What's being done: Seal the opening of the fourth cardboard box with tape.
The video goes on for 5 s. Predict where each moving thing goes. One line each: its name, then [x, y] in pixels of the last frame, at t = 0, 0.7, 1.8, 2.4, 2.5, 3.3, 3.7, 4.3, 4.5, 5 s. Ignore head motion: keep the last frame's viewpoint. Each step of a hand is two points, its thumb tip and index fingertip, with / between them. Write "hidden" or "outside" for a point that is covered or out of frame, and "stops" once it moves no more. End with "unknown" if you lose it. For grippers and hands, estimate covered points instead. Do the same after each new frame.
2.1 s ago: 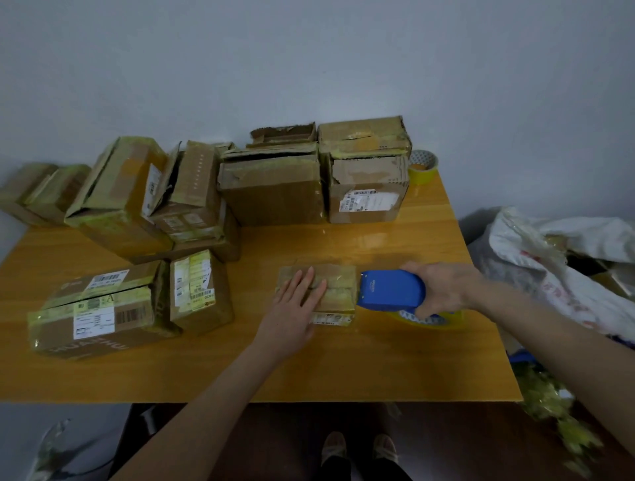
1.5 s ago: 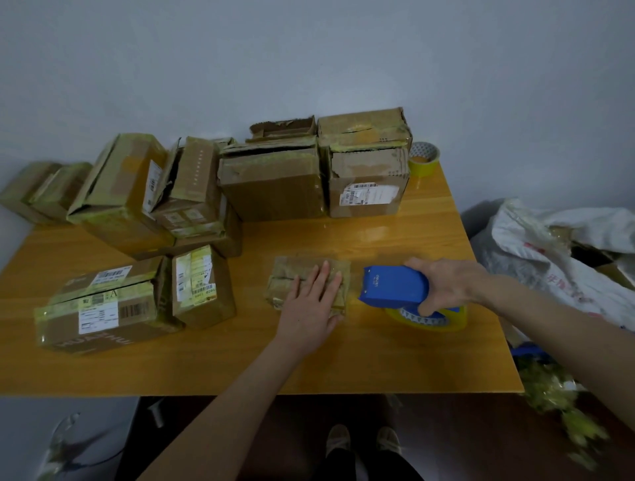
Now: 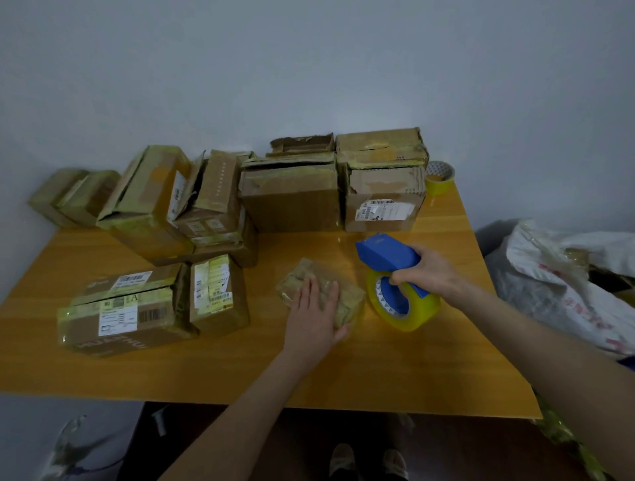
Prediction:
small plain cardboard box: [320, 296] [330, 271] stops
blue tape dispenser with yellowish tape roll: [399, 283] [409, 264] [391, 267] [390, 268] [389, 267] [399, 273] [394, 278] [395, 282] [392, 281] [385, 276]
left hand: [350, 319]/[334, 277] [330, 282]/[324, 246] [336, 260]/[336, 262] [348, 266]/[349, 266] [344, 266]/[346, 265] [309, 257]/[329, 275] [344, 267]/[346, 274] [340, 273]/[336, 268] [335, 271]/[327, 263] [329, 280]/[327, 279]
right hand: [389, 281]/[392, 254] [414, 280]/[403, 233] [398, 280]/[382, 230] [395, 280]/[378, 233] [394, 281]/[376, 234] [405, 286]/[385, 241] [404, 290]/[380, 247] [406, 296]/[376, 255] [403, 295]/[376, 252] [396, 294]/[366, 247]

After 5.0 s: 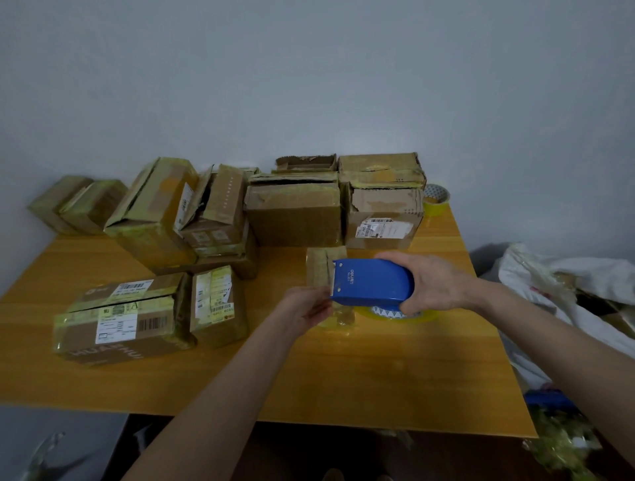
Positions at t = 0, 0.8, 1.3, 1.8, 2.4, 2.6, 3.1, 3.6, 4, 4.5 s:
blue tape dispenser with yellowish tape roll: [387, 291] [413, 301] [405, 303] [402, 310] [414, 314] [415, 317] [405, 317] [414, 296] [400, 303] [405, 300]
left hand: [332, 294]/[330, 293] [287, 303]/[285, 306] [295, 306]/[293, 309] [300, 306]/[283, 291] [342, 331]/[349, 287] [340, 332]/[349, 288] [338, 330]/[349, 286] [345, 329]/[347, 284] [331, 307]/[332, 275] [328, 291]/[316, 292]
right hand: [397, 309]/[369, 262] [419, 316]/[393, 273] [413, 316]/[390, 281] [406, 324]/[386, 291] [416, 331]/[397, 291] [420, 333]/[398, 294] [400, 330]/[386, 300] [409, 285]/[407, 274] [407, 290]/[411, 293] [332, 290]/[350, 284]

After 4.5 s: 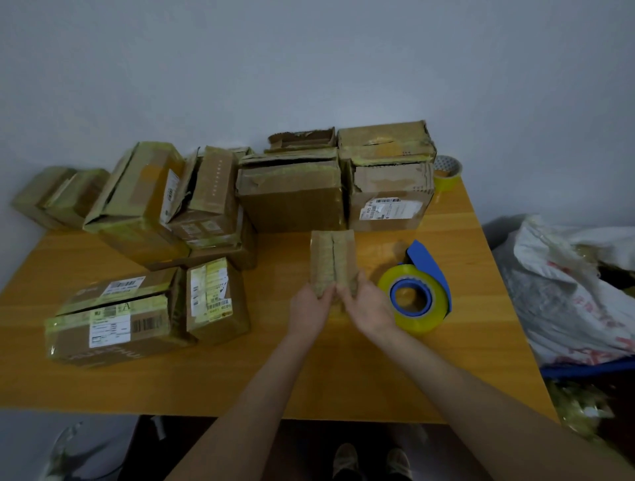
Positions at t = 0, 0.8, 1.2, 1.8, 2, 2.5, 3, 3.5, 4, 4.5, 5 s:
small plain cardboard box: [333, 270] [340, 275] [340, 274] [341, 273] [339, 272] [328, 273] [333, 279] [341, 283] [353, 289] [364, 285] [368, 281]
blue tape dispenser with yellowish tape roll: [416, 291] [416, 291] [416, 291] [416, 291] [416, 291] [416, 291] [416, 291] [416, 291] [415, 291] [444, 297] [456, 274]
left hand: [331, 282]/[319, 282] [318, 295]/[310, 289] [327, 301]/[319, 294] [333, 306]/[317, 287] [338, 284]/[317, 272] [330, 286]/[298, 250] [306, 278]/[287, 243] [346, 295]/[313, 257] [356, 301]/[326, 262] [368, 294]/[339, 265] [371, 288]/[339, 261]
right hand: [336, 280]/[355, 272] [360, 287]/[375, 268] [357, 298]/[365, 264] [355, 306]/[356, 267] [349, 281]/[368, 269] [328, 310]/[324, 315] [345, 281]/[363, 260] [354, 283]/[362, 282] [420, 302]/[445, 307] [434, 286]/[449, 273] [444, 269]/[455, 253]

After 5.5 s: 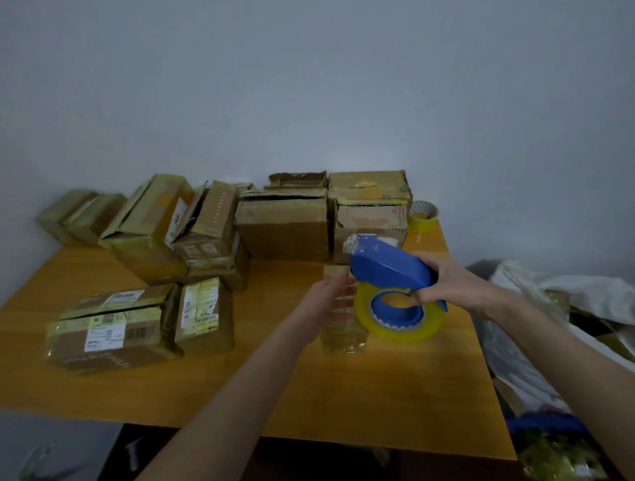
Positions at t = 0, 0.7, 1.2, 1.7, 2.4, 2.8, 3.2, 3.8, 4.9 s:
blue tape dispenser with yellowish tape roll: [397, 290] [400, 295] [399, 300] [396, 302] [400, 306] [400, 310] [423, 324] [414, 331] [409, 337]
left hand: [349, 270]/[360, 286] [350, 287]/[357, 289] [353, 304]/[354, 303] [354, 299]/[355, 299] [344, 295]/[347, 300] [325, 295]/[323, 298] [305, 311]/[304, 318] [310, 317]/[305, 323] [341, 344]/[351, 310]
right hand: [409, 305]/[393, 272] [413, 310]/[393, 279] [405, 320]/[392, 283] [407, 321]/[389, 288] [405, 326]/[390, 285] [412, 332]/[390, 285] [436, 344]/[415, 305] [420, 350]/[409, 315] [407, 354]/[393, 307]

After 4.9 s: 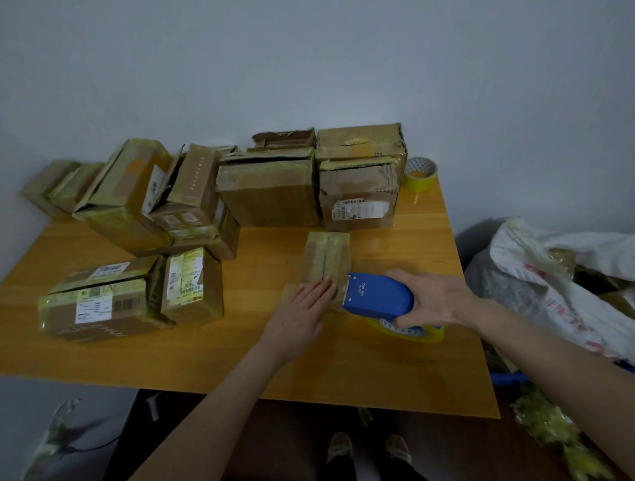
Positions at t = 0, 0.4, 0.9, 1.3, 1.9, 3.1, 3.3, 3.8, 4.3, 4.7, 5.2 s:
small plain cardboard box: [325, 271] [325, 271] [325, 271] [325, 271] [325, 271] [320, 272] [320, 270] [319, 268] [319, 266] [318, 269] [239, 274]
blue tape dispenser with yellowish tape roll: [393, 304] [417, 309] [396, 307] [423, 325] [389, 277] stops
left hand: [325, 312]/[335, 278] [324, 317]/[335, 279] [325, 316]/[336, 279] [324, 312]/[333, 273] [314, 291]/[317, 262] [305, 285]/[297, 277] [307, 288]/[300, 280] [319, 295]/[301, 256] [314, 275]/[308, 278] [307, 276]/[308, 290] [171, 285]/[154, 277]
right hand: [391, 321]/[379, 274] [416, 324]/[400, 282] [384, 317]/[377, 293] [400, 326]/[407, 307] [393, 262]/[394, 265] [333, 286]/[349, 262] [335, 288]/[347, 259] [322, 293]/[338, 270] [322, 278]/[349, 265] [324, 279]/[340, 272] [261, 274]/[273, 266]

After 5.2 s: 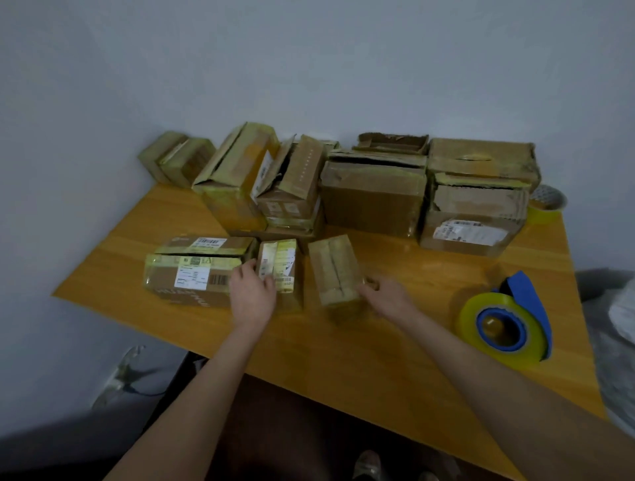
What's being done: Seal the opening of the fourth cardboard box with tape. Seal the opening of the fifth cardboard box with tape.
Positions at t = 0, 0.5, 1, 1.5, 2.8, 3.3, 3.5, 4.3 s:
small plain cardboard box: [337, 278] [338, 275] [356, 230] [247, 166] [121, 175] [125, 178] [120, 177] [103, 177]
small cardboard box with white and yellow label: [281, 273] [297, 274] [284, 234] [182, 194] [101, 175] [109, 183] [97, 180] [70, 178]
left hand: [267, 273]/[252, 261] [289, 282]/[281, 285] [269, 265]/[273, 255] [170, 227]/[178, 221] [101, 186]/[104, 189] [112, 188]/[116, 189] [109, 186]/[113, 179] [214, 126]/[219, 103]
right hand: [355, 281]/[364, 274] [346, 286]/[360, 292] [372, 255]/[374, 251] [286, 187]/[289, 190] [140, 188]/[160, 198] [144, 197]/[155, 204] [138, 193]/[165, 196] [225, 140]/[243, 121]

